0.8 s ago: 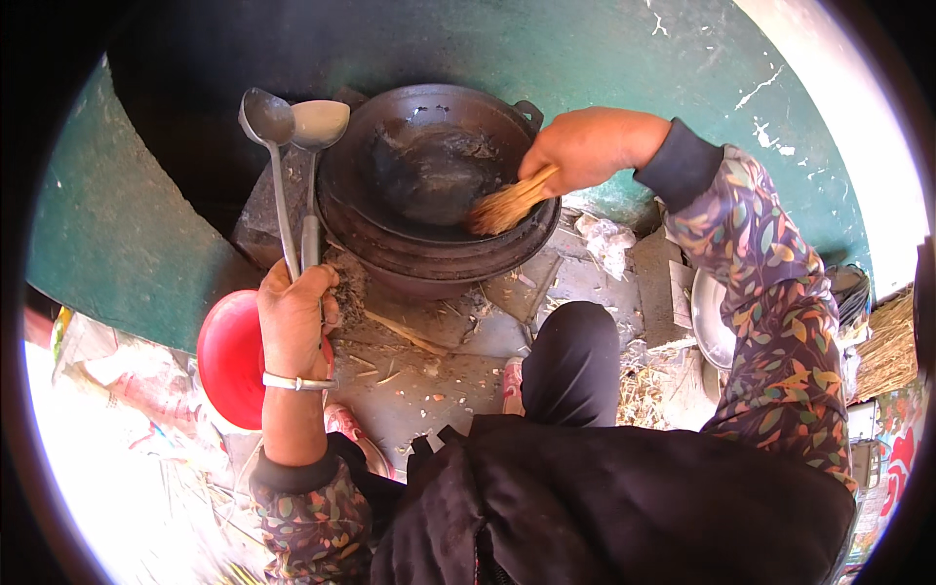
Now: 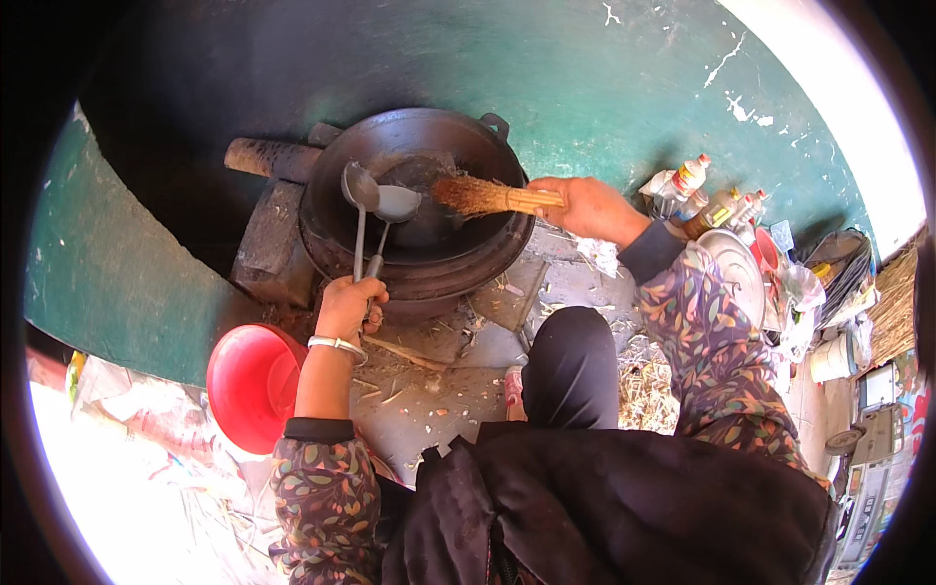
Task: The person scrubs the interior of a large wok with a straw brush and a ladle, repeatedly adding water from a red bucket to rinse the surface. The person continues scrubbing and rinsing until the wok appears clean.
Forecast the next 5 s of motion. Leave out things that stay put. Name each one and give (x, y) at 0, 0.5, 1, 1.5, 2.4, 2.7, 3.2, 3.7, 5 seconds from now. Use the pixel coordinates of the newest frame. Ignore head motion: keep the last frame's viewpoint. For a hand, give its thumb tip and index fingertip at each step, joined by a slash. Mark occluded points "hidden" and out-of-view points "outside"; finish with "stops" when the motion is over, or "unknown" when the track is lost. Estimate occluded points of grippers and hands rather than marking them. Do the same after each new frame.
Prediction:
straw scrubbing brush: (494, 196) (509, 208) (509, 216) (505, 219) (499, 208) (505, 199) (503, 201) (492, 200) (493, 186)
metal ladle: (360, 222) (386, 234) (372, 232) (384, 231) (391, 230) stops
metal spatula with grey handle: (383, 238) (417, 247) (424, 231) (424, 231) (424, 231) (424, 231) (430, 214) (368, 197) (374, 217)
left hand: (376, 283)/(373, 289) (384, 267)/(397, 272) (359, 274)/(359, 265) (357, 272)/(357, 256) (371, 265)/(372, 285) (414, 257)/(385, 255) (402, 257)/(390, 254) (343, 244)/(328, 245) (346, 254)/(344, 275)
right hand: (540, 212)/(533, 189) (558, 237)/(556, 211) (557, 247)/(559, 223) (552, 252)/(552, 228) (545, 245)/(547, 227) (541, 246)/(544, 232) (539, 248)/(540, 235) (530, 248)/(532, 234) (527, 250)/(531, 231)

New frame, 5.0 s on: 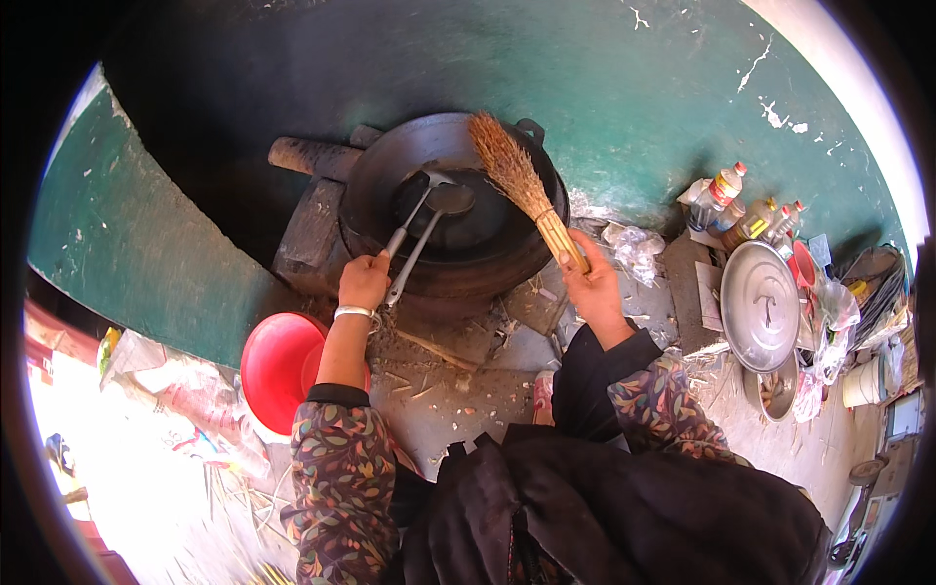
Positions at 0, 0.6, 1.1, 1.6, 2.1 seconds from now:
straw scrubbing brush: (526, 190) (512, 221) (523, 195) (408, 206) (256, 303)
left hand: (383, 251)/(381, 271) (367, 259)/(358, 263) (373, 254)/(366, 258) (434, 254)/(410, 255) (285, 350)/(276, 345)
right hand: (558, 254)/(563, 235) (548, 265)/(553, 238) (556, 260)/(558, 239) (472, 274)/(471, 242) (522, 285)/(514, 256)

